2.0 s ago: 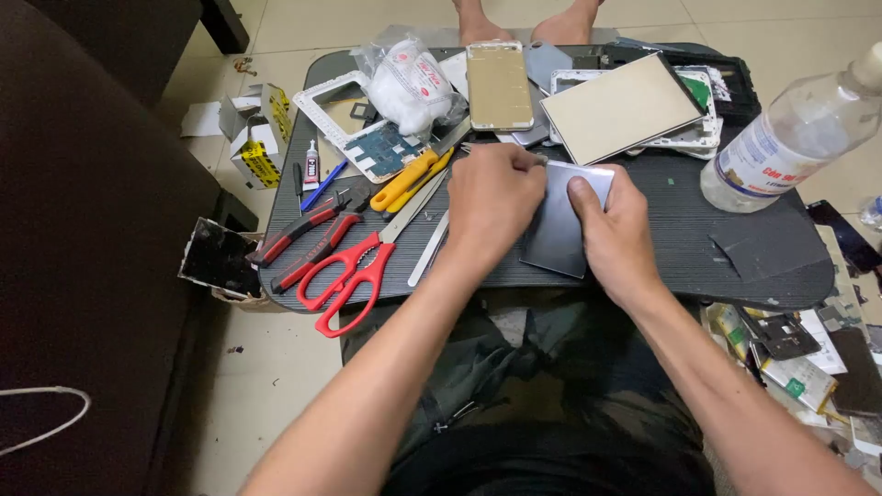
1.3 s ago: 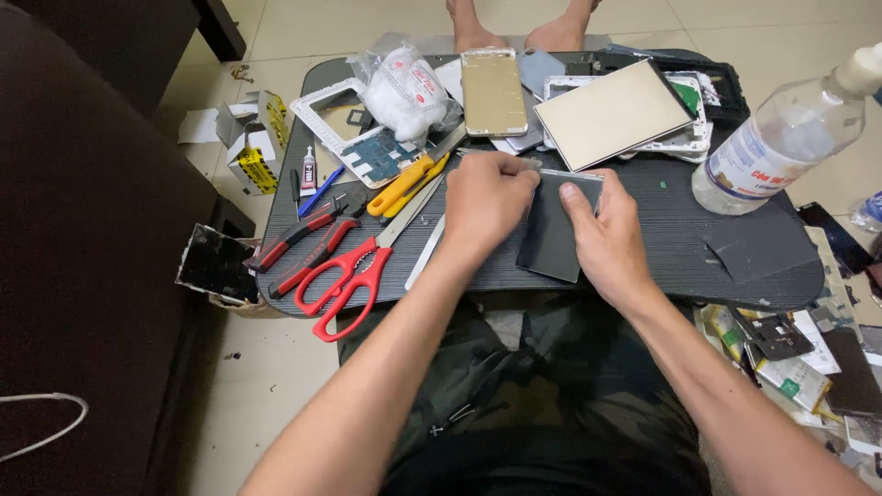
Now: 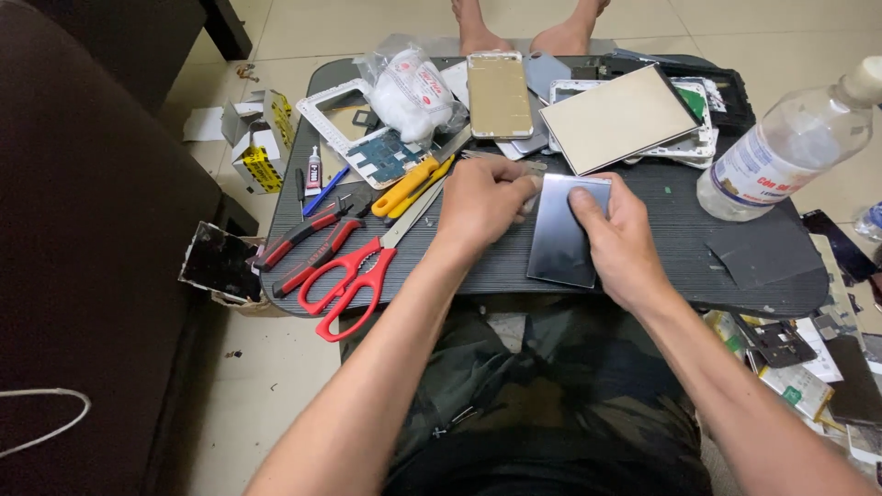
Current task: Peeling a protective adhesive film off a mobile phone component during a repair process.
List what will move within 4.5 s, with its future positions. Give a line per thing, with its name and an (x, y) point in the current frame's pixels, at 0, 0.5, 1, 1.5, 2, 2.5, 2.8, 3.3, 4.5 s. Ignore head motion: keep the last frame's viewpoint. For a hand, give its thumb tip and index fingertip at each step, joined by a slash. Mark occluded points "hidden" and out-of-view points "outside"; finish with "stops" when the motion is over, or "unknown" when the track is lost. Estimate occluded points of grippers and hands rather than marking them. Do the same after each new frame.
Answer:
black phone display panel: (569, 230) (573, 228) (567, 233) (568, 235) (567, 242) (567, 253) (569, 256) (571, 258) (577, 254)
thin metal razor blade: (535, 174) (534, 190) (530, 186) (523, 194) (517, 201) (505, 217) (505, 223) (507, 230) (516, 223)
left hand: (530, 185)/(526, 179) (536, 182)/(532, 178) (530, 186)/(525, 178) (524, 192)/(521, 184) (519, 197)/(520, 190) (504, 221)/(506, 214) (504, 229)/(506, 220) (505, 238)/(506, 232) (515, 217)/(508, 217)
right hand: (576, 189)/(573, 190) (580, 186)/(568, 187) (573, 194)/(568, 191) (569, 197)/(559, 196) (560, 202)/(555, 206) (550, 217)/(549, 225) (546, 222)/(550, 235) (538, 225)/(545, 239) (553, 221)/(551, 234)

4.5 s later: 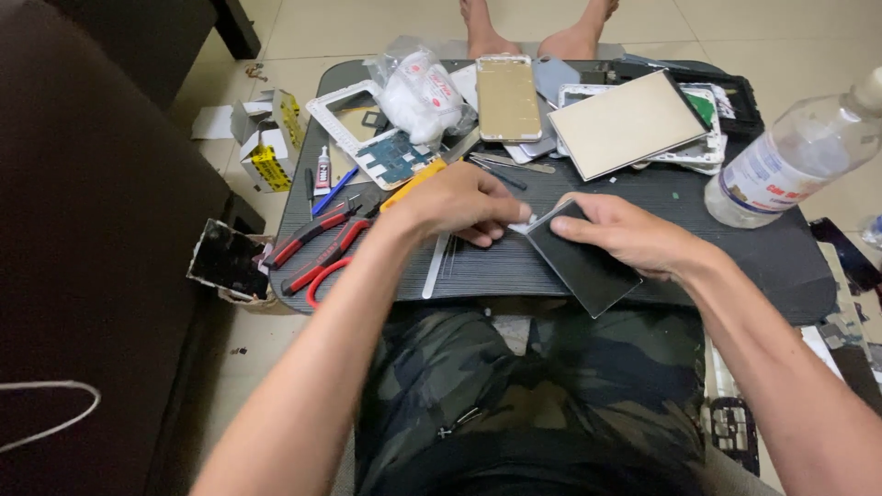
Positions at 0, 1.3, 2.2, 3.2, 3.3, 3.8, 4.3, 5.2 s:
black phone display panel: (583, 256) (574, 243) (573, 250) (570, 248) (571, 248) (575, 243) (580, 233) (590, 210)
thin metal razor blade: (522, 225) (525, 187) (522, 193) (518, 210) (519, 213) (534, 237) (541, 247) (554, 267)
left hand: (521, 218)/(514, 219) (522, 189)/(521, 192) (525, 200)/(520, 201) (517, 217)/(517, 215) (518, 220)/(518, 217) (531, 242)/(532, 237) (539, 252)/(541, 249) (549, 271)/(549, 268)
right hand: (559, 223)/(557, 236) (564, 199)/(561, 211) (555, 203)/(554, 218) (558, 205)/(558, 218) (561, 206)/(559, 218) (569, 201)/(563, 208) (577, 185)/(569, 190) (601, 158)/(590, 161)

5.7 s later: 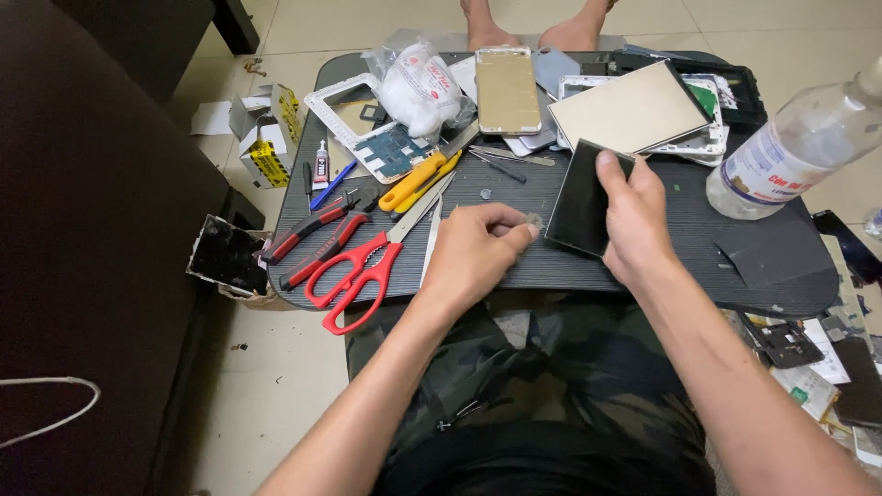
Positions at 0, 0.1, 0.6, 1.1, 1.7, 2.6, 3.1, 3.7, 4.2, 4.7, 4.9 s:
black phone display panel: (588, 201) (585, 203) (581, 205) (579, 207) (574, 211) (568, 220) (569, 218) (565, 219) (571, 218) (578, 209) (586, 204)
thin metal razor blade: (532, 225) (534, 224) (533, 221) (533, 219) (523, 185) (523, 175) (524, 175) (527, 177) (529, 179) (539, 227) (541, 236)
left hand: (524, 233)/(526, 227) (528, 235)/(527, 228) (526, 232)/(524, 223) (526, 230)/(522, 221) (518, 195)/(516, 189) (517, 178)/(513, 173) (518, 182)/(516, 178) (515, 176)/(517, 189) (530, 182)/(532, 180) (540, 232)/(539, 224) (543, 244)/(541, 231)
right hand: (607, 149)/(598, 152) (601, 151)/(593, 153) (591, 151)/(582, 155) (589, 160)/(580, 161) (581, 168)/(574, 167) (557, 167)/(560, 188) (557, 170)/(559, 190) (562, 167)/(564, 183) (574, 164)/(569, 180) (592, 154)/(580, 165) (605, 154)/(593, 161)

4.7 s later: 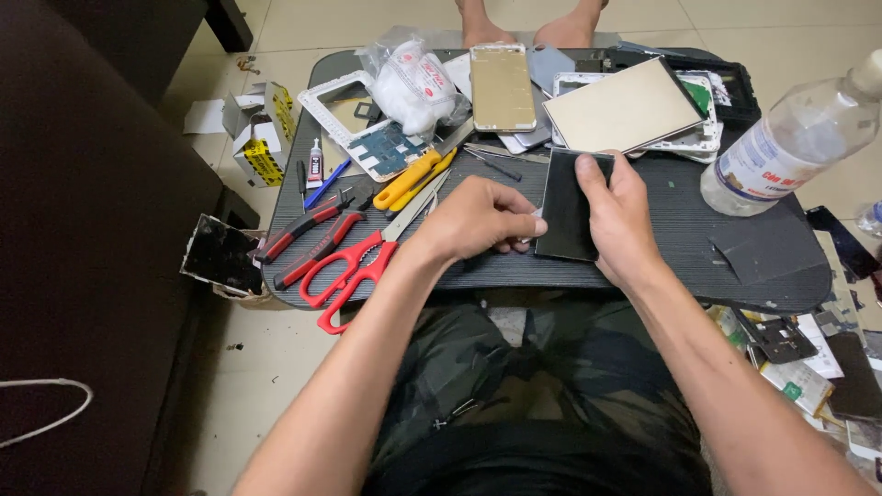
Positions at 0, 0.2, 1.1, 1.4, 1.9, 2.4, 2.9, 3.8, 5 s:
black phone display panel: (573, 205) (581, 201) (559, 188) (559, 206) (562, 203) (566, 200) (566, 201) (559, 194) (560, 216)
thin metal razor blade: (535, 223) (537, 232) (501, 196) (500, 195) (507, 210) (511, 219) (515, 229) (499, 184) (518, 198)
left hand: (536, 229)/(535, 220) (538, 241)/(537, 227) (498, 190)/(499, 183) (496, 199)/(493, 181) (507, 214)/(506, 198) (511, 222)/(511, 207) (511, 229)/(508, 216) (502, 191)/(496, 180) (513, 201)/(509, 189)
right hand: (587, 151)/(575, 162) (600, 150)/(588, 158) (591, 158)/(600, 170) (572, 174)/(571, 173) (577, 173)/(572, 175) (579, 166)/(576, 168) (582, 163)/(580, 168) (564, 195)/(572, 183) (570, 192)/(550, 203)

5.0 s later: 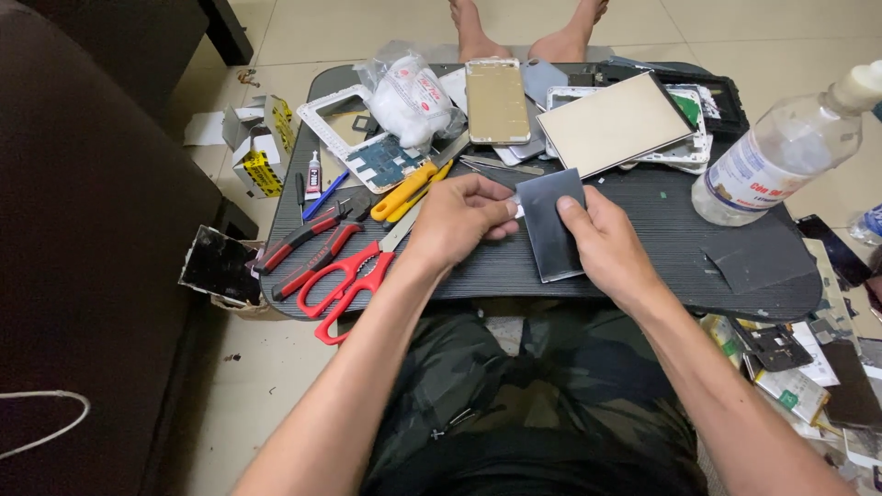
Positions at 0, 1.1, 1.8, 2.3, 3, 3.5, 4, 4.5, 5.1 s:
black phone display panel: (557, 225) (575, 213) (584, 204) (582, 201) (577, 205) (576, 205) (585, 201) (592, 196) (584, 201)
thin metal razor blade: (515, 207) (540, 253) (542, 238) (542, 231) (542, 239) (539, 237) (543, 231) stops
left hand: (511, 210)/(506, 198) (538, 259)/(538, 246) (535, 245)/(531, 235) (537, 235)/(530, 229) (538, 242)/(533, 237) (531, 241)/(526, 236) (539, 242)/(530, 234) (544, 238)/(534, 233) (536, 238)/(530, 231)
right hand: (567, 201)/(547, 212) (590, 188)/(567, 190) (601, 183)/(585, 187) (598, 173)/(582, 175) (586, 174)/(569, 181) (588, 175)/(572, 180) (599, 174)/(587, 178) (608, 174)/(595, 177) (598, 173)/(583, 177)

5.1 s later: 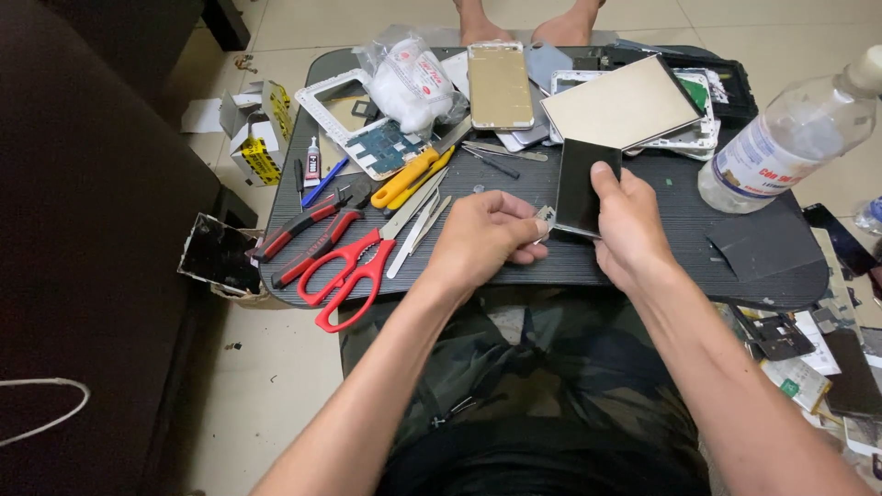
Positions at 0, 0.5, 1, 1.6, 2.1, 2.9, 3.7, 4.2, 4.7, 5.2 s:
black phone display panel: (587, 190) (579, 193) (582, 195) (568, 201) (581, 193) (585, 193) (565, 204) (567, 203) (568, 203) (580, 195)
thin metal razor blade: (544, 219) (547, 225) (542, 227) (539, 229) (542, 229) (543, 225) (549, 247) (542, 245) (544, 246) (548, 235)
left hand: (539, 227)/(532, 220) (538, 223)/(535, 216) (532, 225)/(533, 222) (534, 218)/(535, 215) (535, 225)/(531, 222) (539, 236)/(536, 234) (547, 253)/(545, 249) (540, 255)/(540, 256) (541, 253)/(539, 256) (547, 245)/(544, 247)
right hand: (602, 161)/(586, 165) (593, 167)/(575, 168) (593, 167)/(572, 166) (577, 174)/(560, 178) (585, 166)/(569, 170) (590, 167)/(579, 172) (561, 180)/(550, 183) (569, 183)/(561, 186) (569, 181)/(558, 184) (583, 168)/(568, 172)

